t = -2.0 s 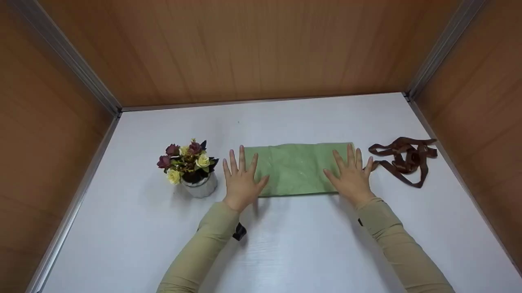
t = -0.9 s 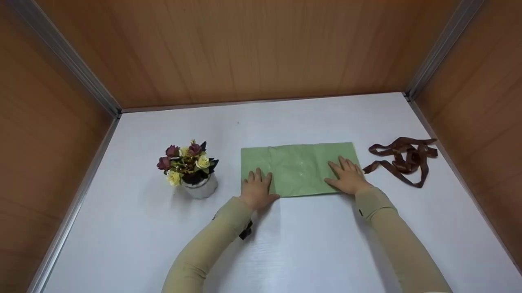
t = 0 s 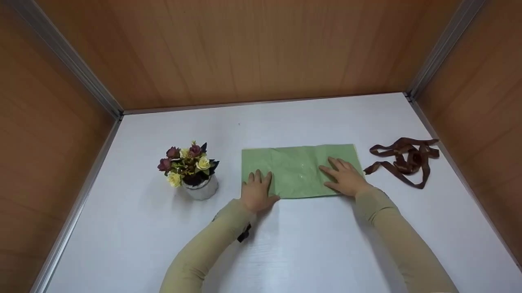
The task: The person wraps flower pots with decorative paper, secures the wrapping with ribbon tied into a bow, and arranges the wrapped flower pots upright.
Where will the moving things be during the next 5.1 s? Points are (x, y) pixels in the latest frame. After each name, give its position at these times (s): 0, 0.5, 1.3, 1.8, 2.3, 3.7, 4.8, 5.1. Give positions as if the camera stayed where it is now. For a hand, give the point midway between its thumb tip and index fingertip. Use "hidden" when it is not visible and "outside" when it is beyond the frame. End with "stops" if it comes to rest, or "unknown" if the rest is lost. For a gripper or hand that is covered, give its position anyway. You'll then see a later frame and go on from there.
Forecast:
green and tan wrapping paper: (301, 172) (299, 170) (295, 170) (303, 176) (303, 176) (301, 178) (311, 182) (313, 182)
left hand: (271, 185) (262, 182) (275, 182) (278, 181) (278, 183) (281, 188) (284, 200) (285, 201)
right hand: (319, 175) (313, 178) (305, 185) (308, 196) (314, 184) (311, 186) (311, 191) unknown

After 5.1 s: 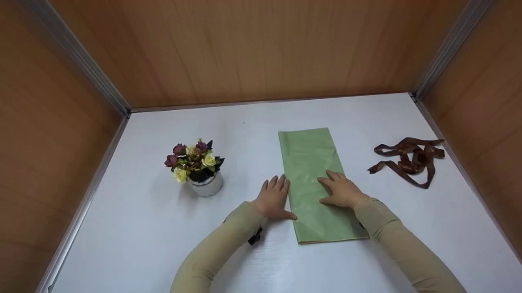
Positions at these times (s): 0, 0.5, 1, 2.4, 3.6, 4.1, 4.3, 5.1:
green and tan wrapping paper: (317, 181) (329, 182) (339, 184) (339, 184) (342, 182) (340, 182) (337, 183) (330, 188)

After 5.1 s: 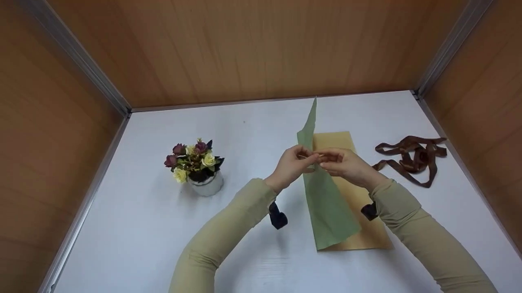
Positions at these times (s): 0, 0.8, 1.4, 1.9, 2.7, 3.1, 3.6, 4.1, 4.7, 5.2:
green and tan wrapping paper: (330, 187) (318, 187) (306, 188) stops
left hand: (314, 157) (284, 161) (249, 176) (240, 189) (239, 193) (240, 192) (242, 185) (223, 192) (195, 188) (196, 173)
right hand: (314, 160) (345, 184) stops

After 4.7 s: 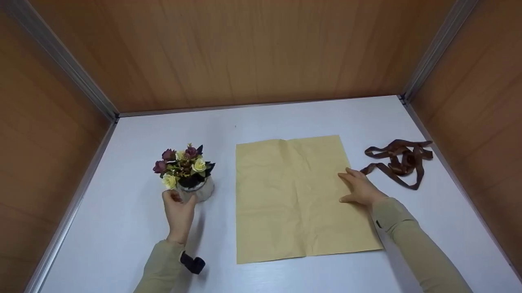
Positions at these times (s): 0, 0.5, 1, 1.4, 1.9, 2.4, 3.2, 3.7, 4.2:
white flower pot with roses: (189, 174) (189, 174) (189, 173) (188, 174) (189, 174) (186, 171) (233, 156) (267, 160) (293, 168)
left hand: (185, 194) (186, 179) (191, 174) (190, 174) (191, 175) (188, 170) (235, 158) (268, 163) (292, 170)

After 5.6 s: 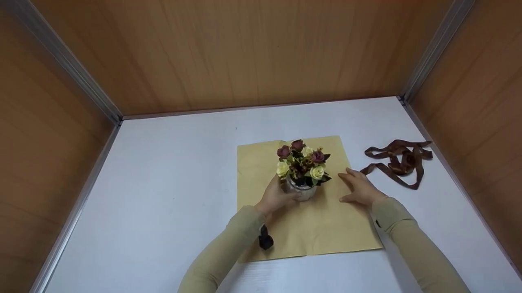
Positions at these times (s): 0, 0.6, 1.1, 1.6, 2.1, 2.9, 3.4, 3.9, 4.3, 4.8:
white flower pot with roses: (303, 173) (303, 174) (303, 174) (303, 173) (303, 174) (304, 172) (313, 167) (329, 162) (338, 169) (340, 173)
left hand: (292, 180) (286, 187) (284, 186) (284, 186) (285, 186) (289, 187) (293, 178) (304, 169) (312, 173) (316, 177)

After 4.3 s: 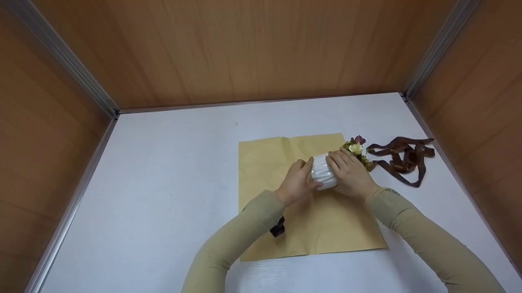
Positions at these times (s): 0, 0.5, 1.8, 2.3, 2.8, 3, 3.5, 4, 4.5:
left hand: (313, 170) (317, 174) (322, 170) (305, 172) (254, 172) (246, 175) (240, 185) (240, 179) (250, 182)
right hand: (325, 171) (328, 175) (330, 162) (321, 160) stops

